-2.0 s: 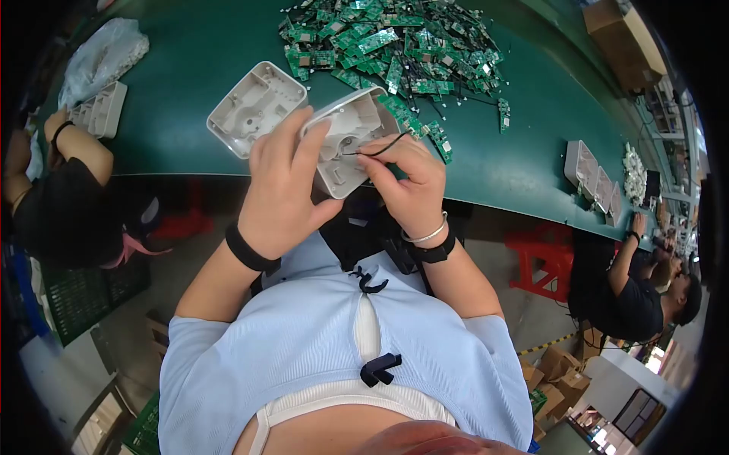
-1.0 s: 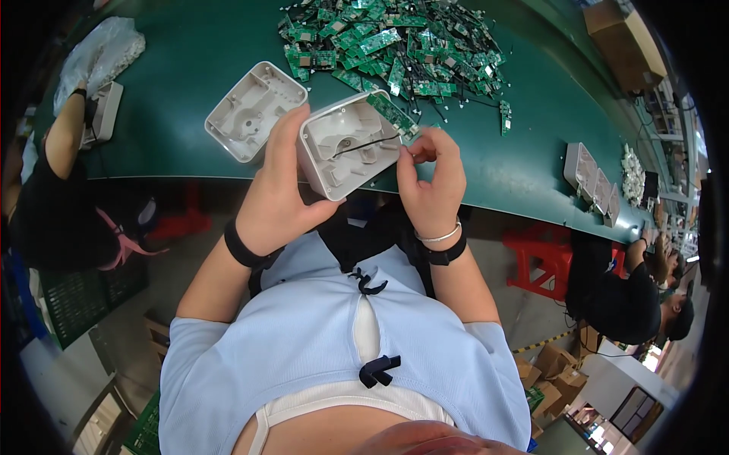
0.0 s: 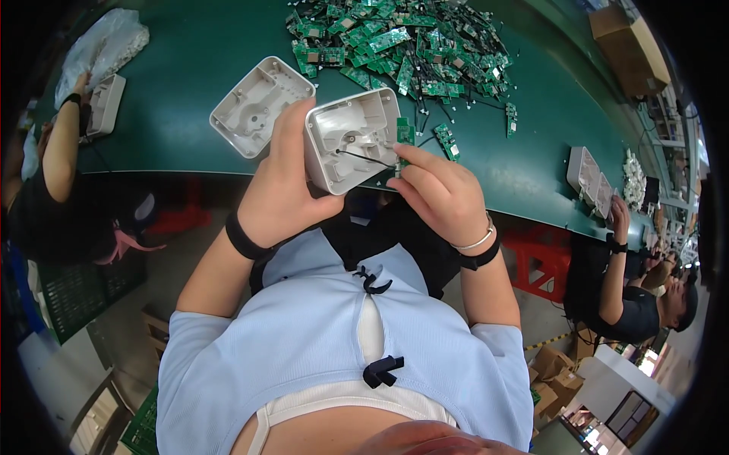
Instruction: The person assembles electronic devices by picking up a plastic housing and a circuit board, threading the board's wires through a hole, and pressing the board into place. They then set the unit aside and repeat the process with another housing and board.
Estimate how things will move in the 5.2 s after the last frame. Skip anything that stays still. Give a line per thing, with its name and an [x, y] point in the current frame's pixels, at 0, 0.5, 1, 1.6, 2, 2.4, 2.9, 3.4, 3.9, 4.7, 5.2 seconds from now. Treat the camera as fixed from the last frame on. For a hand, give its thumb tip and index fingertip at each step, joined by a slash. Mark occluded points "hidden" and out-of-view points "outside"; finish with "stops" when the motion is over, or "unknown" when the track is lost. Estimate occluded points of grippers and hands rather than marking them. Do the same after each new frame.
white plastic housing: [353, 140] [357, 143] [360, 146] [371, 157] [545, 152] [587, 170] stops
white plastic housing: [261, 106] [261, 106] [261, 106] [261, 106] [261, 106] [261, 106] [265, 108] [301, 131] [329, 141] stops
green circuit board with wire: [404, 141] [381, 171] [358, 199] [374, 215] [465, 205] [533, 198] [583, 194] stops
green circuit board with wire: [447, 141] [447, 141] [447, 141] [447, 141] [447, 141] [447, 141] [447, 141] [459, 137] [460, 147] [407, 147] [397, 141]
left hand: [336, 192]/[314, 100] [334, 191]/[318, 103] [341, 196]/[318, 107] [348, 213]/[322, 119] [249, 155]/[175, 89] [259, 166]/[207, 93] [266, 153]/[213, 94] [287, 177]/[242, 98] [313, 189]/[285, 108] [328, 195]/[290, 112] [317, 193]/[282, 111]
right hand: [405, 180]/[406, 173] [388, 195]/[376, 185] [371, 211]/[371, 199] [387, 208]/[371, 198] [549, 194]/[543, 180] [586, 191]/[586, 182] [388, 184]/[387, 166] [448, 175]/[443, 172] [452, 157]/[442, 149] [347, 164]/[338, 153] [362, 179]/[359, 163]

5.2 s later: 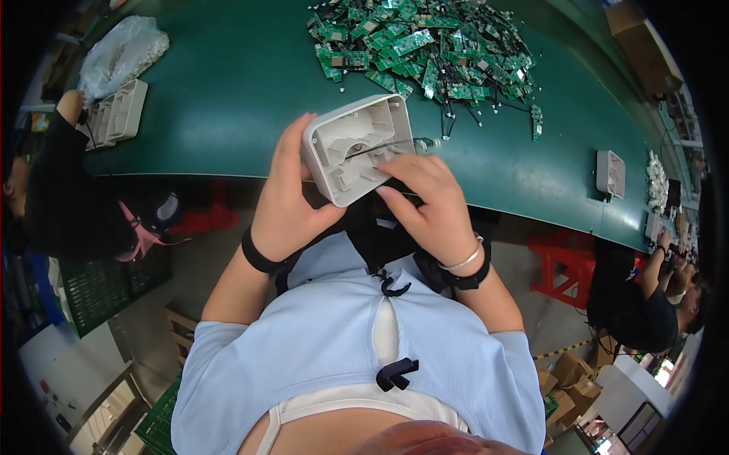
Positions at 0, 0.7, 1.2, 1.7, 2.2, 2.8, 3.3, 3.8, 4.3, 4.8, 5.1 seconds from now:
white plastic housing: [359, 148] [356, 149] [352, 149] [356, 152] [429, 162] [503, 164] [523, 169] [546, 178] [583, 167] [598, 160] [599, 165]
white plastic housing: [129, 109] [129, 109] [129, 109] [129, 109] [129, 109] [134, 113] [173, 105] [258, 119] [337, 141] [367, 146] [368, 147]
green circuit board with wire: [607, 198] [607, 198] [607, 198] [607, 198] [430, 218] [493, 213] [510, 214] [534, 219] [560, 204] [582, 190] [594, 183]
green circuit board with wire: [424, 146] [398, 170] [365, 200] [359, 206] hidden hidden hidden hidden hidden hidden hidden
left hand: [344, 197]/[307, 116] [346, 196]/[311, 118] [343, 199]/[299, 118] [345, 204]/[309, 123] [155, 115]/[120, 114] [147, 135]/[140, 130] [182, 156]/[179, 148] [238, 180]/[240, 172] [296, 197]/[303, 187] [323, 198]/[333, 189] [328, 205]/[336, 191]
right hand: [389, 184]/[386, 168] [416, 181]/[415, 167] [379, 210]/[376, 203] [367, 202]/[359, 191] [434, 216]/[430, 208] [501, 210]/[500, 200] [517, 213]/[516, 200] [543, 218]/[543, 211] [583, 193]/[584, 187] [588, 157]/[594, 145] [511, 116]/[517, 104]

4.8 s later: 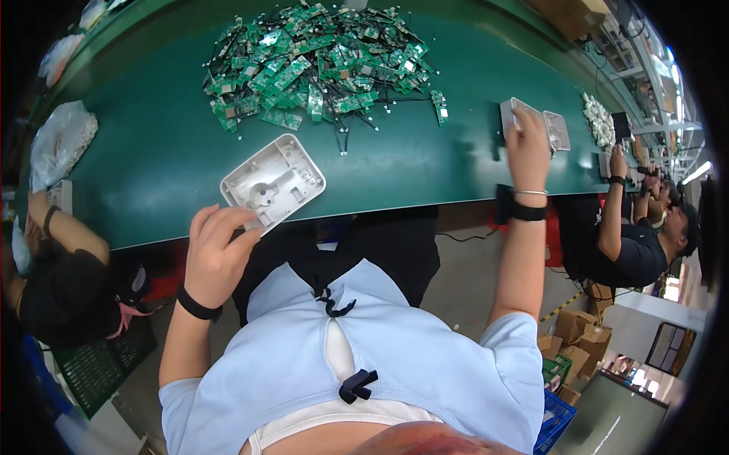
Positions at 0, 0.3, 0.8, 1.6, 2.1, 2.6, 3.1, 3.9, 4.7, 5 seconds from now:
white plastic housing: [272, 184] [275, 185] [273, 184] [281, 187] [288, 186] [290, 189] [290, 187] [295, 192] [287, 187] [284, 186]
green circuit board with wire: [510, 157] [521, 146] stops
green circuit board with wire: [440, 107] [438, 104] [436, 98] [446, 142] [413, 156] [368, 177] [355, 201] [335, 188] [312, 228] [305, 232]
left hand: [249, 241]/[253, 231] [255, 246]/[257, 232] [263, 242]/[224, 178] [273, 239]/[227, 169] [285, 238]/[232, 162] [293, 242]/[244, 167] [296, 244]/[249, 169] [290, 243]/[246, 171] [285, 242]/[237, 169] [285, 240]/[236, 167]
right hand: [510, 123]/[513, 109] [415, 110]/[419, 96] [425, 119]/[423, 116] [443, 162]/[437, 155] [396, 164]/[388, 156] [305, 207]/[295, 201] [298, 217]/[287, 203] [320, 215]/[323, 189] [324, 239]/[317, 233] [309, 233]/[310, 217]

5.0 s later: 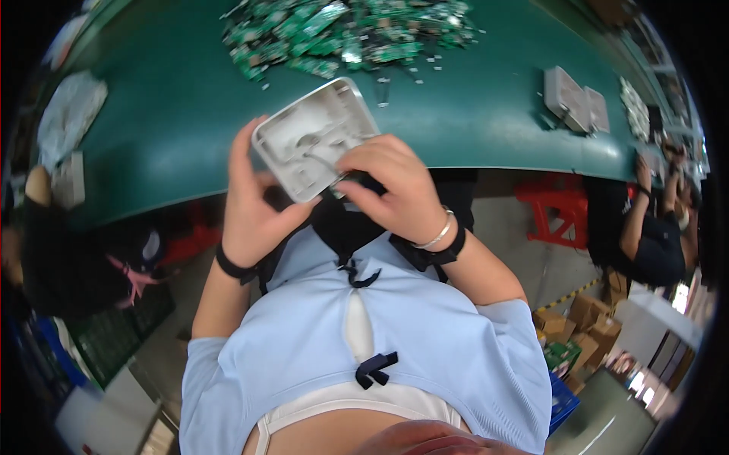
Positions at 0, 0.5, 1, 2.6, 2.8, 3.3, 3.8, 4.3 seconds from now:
white plastic housing: [596, 110] [596, 110] [596, 110] [596, 110] [596, 110] [632, 143] [642, 159] hidden
white plastic housing: [566, 99] [566, 99] [565, 100] [609, 129] [609, 129] [617, 134] [631, 151] hidden
white plastic housing: [316, 139] [477, 111] [530, 79] [573, 107] [568, 102] [577, 110] [604, 131] [614, 139]
green circuit board with wire: [339, 189] [457, 163] [515, 109] hidden hidden hidden hidden hidden
left hand: [316, 198]/[261, 118] [431, 155]/[418, 59] [502, 96]/[500, 38] [489, 167]/[513, 148] [378, 164]/[400, 130] [284, 189]/[295, 147] [287, 203]/[297, 162] [297, 211]/[298, 174]
right hand: [343, 191]/[345, 173] [458, 159]/[465, 148] [552, 119]/[564, 113] [557, 114]/[567, 120] [554, 111]/[562, 118] [564, 118]/[569, 118] [600, 131]/[607, 134] [584, 363]/[564, 358]

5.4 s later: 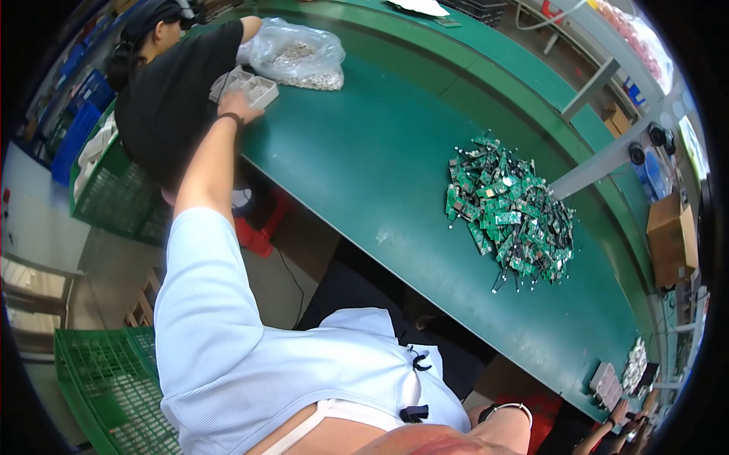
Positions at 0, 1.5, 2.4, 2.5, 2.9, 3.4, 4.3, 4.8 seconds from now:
white plastic housing: [260, 92] [432, 268] [484, 292] [482, 292] [478, 290] [479, 292] [478, 290] [472, 286]
white plastic housing: [232, 85] [389, 201] stops
green circuit board with wire: hidden [543, 269] [501, 295] [496, 293] [489, 290] [481, 284] [477, 274] [468, 307]
left hand: [259, 114]/[239, 90] [399, 296]/[409, 245] [431, 304]/[460, 248] [431, 304]/[456, 243] [433, 309]/[451, 246] [426, 303]/[454, 254] [422, 306]/[453, 251] [420, 309]/[441, 247]
right hand: outside [540, 271]/[537, 265] [466, 296]/[468, 290] [462, 296]/[464, 291] [461, 297]/[461, 293] [454, 300]/[456, 293] [476, 298]/[488, 295] [447, 324]/[457, 319]

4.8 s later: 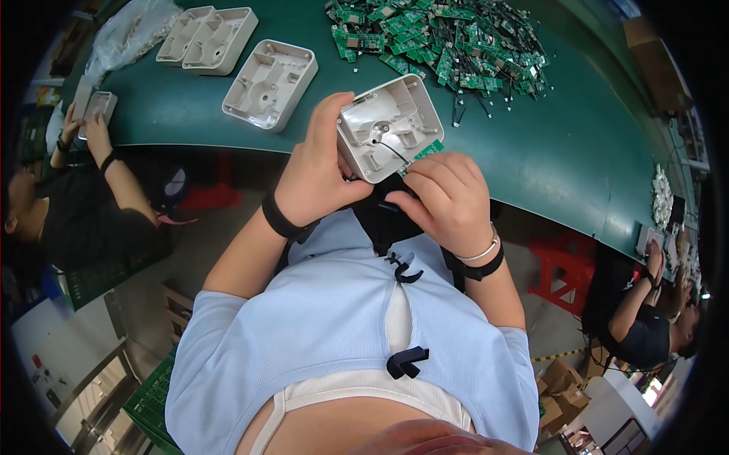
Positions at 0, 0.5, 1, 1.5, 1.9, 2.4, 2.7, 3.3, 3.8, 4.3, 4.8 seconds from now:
white plastic housing: [388, 127] [381, 125] [396, 132] [601, 169] [616, 182] stops
white plastic housing: [270, 85] [270, 85] [270, 85] [270, 85] [271, 85] [379, 135] [372, 138] [364, 130] [358, 125] [353, 125] [353, 129]
green circuit board with wire: [423, 157] [396, 175] [403, 184] hidden hidden hidden hidden hidden hidden hidden hidden
green circuit board with wire: hidden hidden hidden hidden hidden hidden [423, 62] [487, 30] [456, 65] [420, 108] [407, 121]
left hand: [367, 182]/[352, 98] [368, 177]/[345, 97] [373, 190]/[348, 100] [269, 137]/[210, 86] [278, 131]/[219, 85] [360, 189]/[331, 100] [354, 191]/[329, 108] [354, 187]/[319, 100] [352, 183]/[315, 101] [355, 186]/[310, 97] [360, 187]/[316, 103]
right hand: [406, 189]/[413, 178] [401, 169]/[401, 154] [420, 178]/[409, 171] [602, 203]/[600, 194] [615, 200]/[616, 194] [454, 68]/[463, 59] [463, 60]/[453, 58] [524, 18]/[517, 9] [542, 26]/[537, 17] [371, 140]/[373, 131] [360, 145]/[358, 138]

